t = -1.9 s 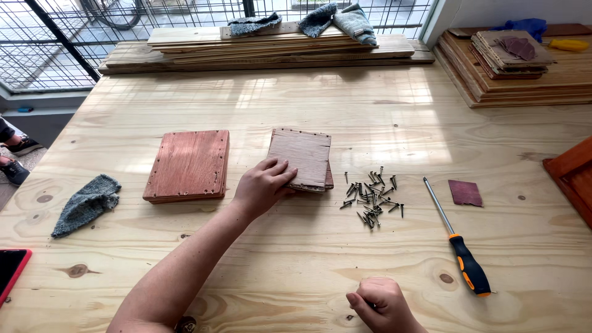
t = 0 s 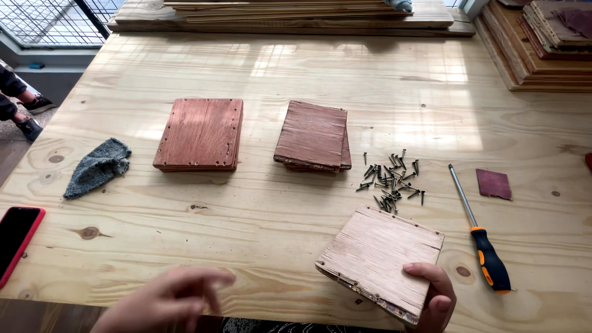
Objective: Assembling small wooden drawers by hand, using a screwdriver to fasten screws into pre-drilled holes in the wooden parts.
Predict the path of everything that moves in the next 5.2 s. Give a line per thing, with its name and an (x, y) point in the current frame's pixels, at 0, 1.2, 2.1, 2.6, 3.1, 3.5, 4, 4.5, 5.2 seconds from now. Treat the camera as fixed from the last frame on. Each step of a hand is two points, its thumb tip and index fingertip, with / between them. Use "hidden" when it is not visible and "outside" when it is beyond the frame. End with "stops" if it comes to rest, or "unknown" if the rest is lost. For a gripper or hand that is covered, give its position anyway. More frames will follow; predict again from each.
pale plywood panel with green edge: (381, 264) (386, 263) (360, 245) (357, 240) (359, 238) (362, 240) (358, 242) (357, 234) (366, 227)
reddish plywood panel: (312, 134) (304, 157) (301, 189) (314, 188) (309, 196) (310, 183) (282, 172) (287, 180) (296, 182)
left hand: (217, 286)/(241, 264) (263, 161)/(269, 141) (285, 191)/(287, 170) (311, 207)/(307, 154) (306, 192)/(296, 182) (294, 181)/(283, 173) (286, 163)/(272, 157) (286, 181)/(280, 170) (286, 179)/(269, 170)
right hand: (445, 299)/(407, 272) (418, 287)/(400, 269) (373, 258)/(371, 254) (359, 250)/(364, 251) (356, 254)/(375, 252) (357, 259)/(368, 253) (359, 258)/(367, 254) (361, 260)/(361, 247) (377, 194)/(371, 221)

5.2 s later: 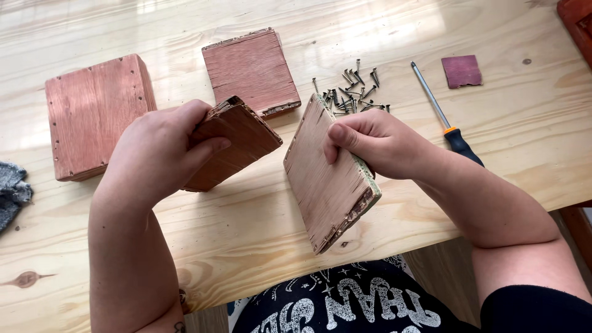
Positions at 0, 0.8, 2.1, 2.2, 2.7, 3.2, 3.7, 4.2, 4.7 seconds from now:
pale plywood panel with green edge: (328, 174) (328, 198) (315, 204) (322, 202) (318, 199) (320, 199) stops
reddish plywood panel: (229, 145) (230, 155) (238, 157) (236, 157) (231, 160) (227, 165) (190, 86) (222, 69) (183, 120)
left hand: (218, 144)/(191, 141) (217, 160)/(216, 143) (260, 154)/(247, 144) (261, 155)/(248, 144) (249, 156)/(239, 149) (216, 168)/(223, 150) (162, 94)/(139, 71) (161, 65)/(163, 46) (148, 59)/(165, 51)
right hand: (330, 131)/(333, 163) (325, 234)/(340, 212) (310, 243)/(324, 217) (314, 239)/(330, 215) (313, 231)/(326, 211) (314, 234)/(330, 213) (315, 234)/(330, 212) (319, 229)/(331, 212) (320, 228)/(333, 213)

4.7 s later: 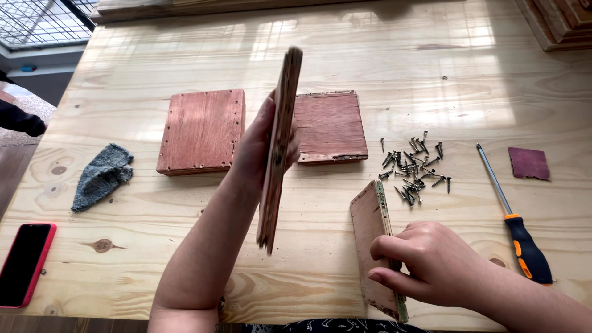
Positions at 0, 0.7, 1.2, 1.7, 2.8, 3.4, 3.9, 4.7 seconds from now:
pale plywood panel with green edge: (377, 250) (378, 249) (377, 248) (378, 246) (378, 246) (420, 200) (413, 212) (590, 289)
reddish plywood panel: (279, 151) (299, 190) (304, 125) (296, 165) (311, 168) (307, 175) stops
left hand: (272, 103)/(284, 99) (287, 114)/(301, 96) (251, 97)/(246, 98) (286, 153)/(291, 125) (269, 174)/(282, 155) (282, 177)/(275, 172) (283, 178)/(274, 177) (292, 181)/(275, 180)
right hand: (372, 274)/(386, 264) (371, 271)/(385, 263) (370, 270)/(384, 261) (367, 271)/(383, 259) (370, 274)/(383, 260) (463, 163)/(439, 182) (456, 147)/(437, 179) outside

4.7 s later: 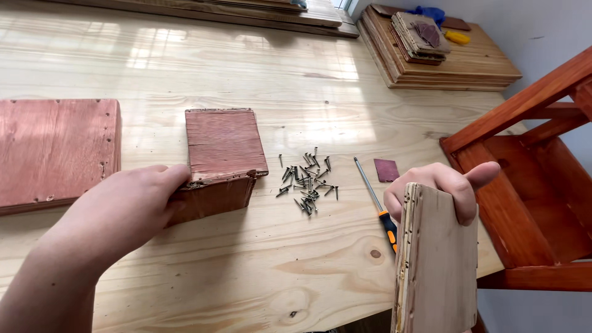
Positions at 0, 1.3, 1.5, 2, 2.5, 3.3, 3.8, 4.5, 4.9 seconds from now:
pale plywood panel with green edge: (437, 261) (282, 243) (279, 248) (279, 248) (269, 247) (274, 246) (276, 244) (277, 246) (282, 245)
reddish plywood panel: (208, 197) (209, 200) (207, 202) (194, 205) (198, 204) (195, 204) (198, 200) (206, 197) (214, 194)
dark metal screw: (280, 160) (280, 160) (280, 160) (280, 160) (280, 160) (280, 160) (280, 153) (284, 145) (270, 171)
left hand: (189, 203)/(167, 204) (214, 199)/(217, 199) (228, 199)/(222, 197) (230, 195)/(226, 197) (243, 194)/(242, 192) (249, 200)/(266, 181) (238, 192)/(266, 180) (238, 189)/(270, 176) (245, 186)/(274, 174)
right hand: (496, 167)/(464, 221) (273, 260)/(290, 255) (268, 272)/(284, 260) (273, 262)/(289, 259) (262, 263)/(278, 259) (312, 194)/(298, 169) (280, 157)/(285, 150) (289, 152)/(289, 145) (282, 169)/(279, 165)

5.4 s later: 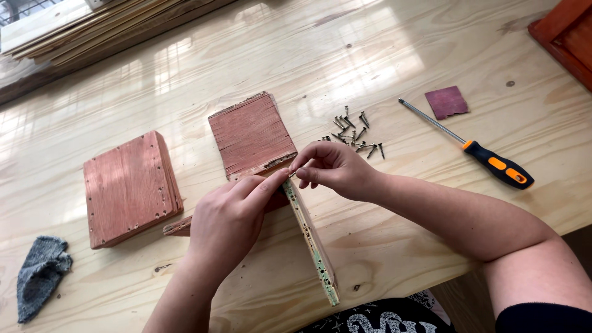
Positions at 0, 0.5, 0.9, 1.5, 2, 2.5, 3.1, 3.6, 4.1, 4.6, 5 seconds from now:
dark metal screw: (293, 173) (294, 176) (295, 176) (296, 176) (297, 176) (296, 175) (338, 127) hidden hidden hidden hidden
right hand: (298, 176)/(295, 171) (295, 179)/(292, 173) (296, 179)/(294, 173) (299, 190)/(287, 179) (303, 186)/(290, 182) (298, 171)/(291, 185) (330, 133)/(329, 124) (328, 153)/(337, 142) (340, 144)/(340, 145) (313, 174)/(305, 175) (309, 178)/(303, 180)

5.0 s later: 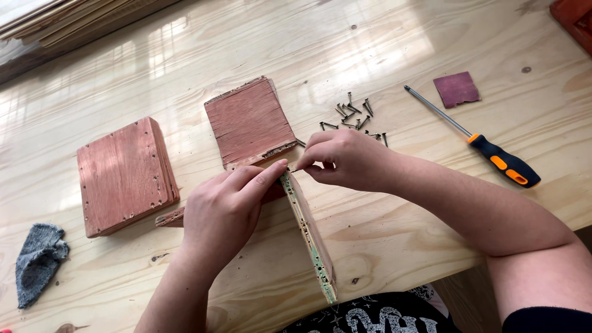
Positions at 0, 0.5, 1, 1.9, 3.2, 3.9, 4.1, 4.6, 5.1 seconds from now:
black and orange screwdriver: (474, 139) (474, 139) (474, 139) (474, 139) (426, 127) (411, 141) (408, 142) stops
left hand: (257, 182)/(282, 161) (258, 184)/(281, 164) (257, 184)/(281, 163) (274, 190)/(278, 171) (269, 190)/(275, 169) stops
right hand: (307, 169)/(300, 170) (304, 171)/(297, 174) (300, 183)/(296, 167) (296, 173)/(296, 177) (488, 90)/(492, 98) (460, 105)/(467, 111) (458, 106)/(464, 111) (446, 105)/(453, 113) (449, 106)/(456, 114)

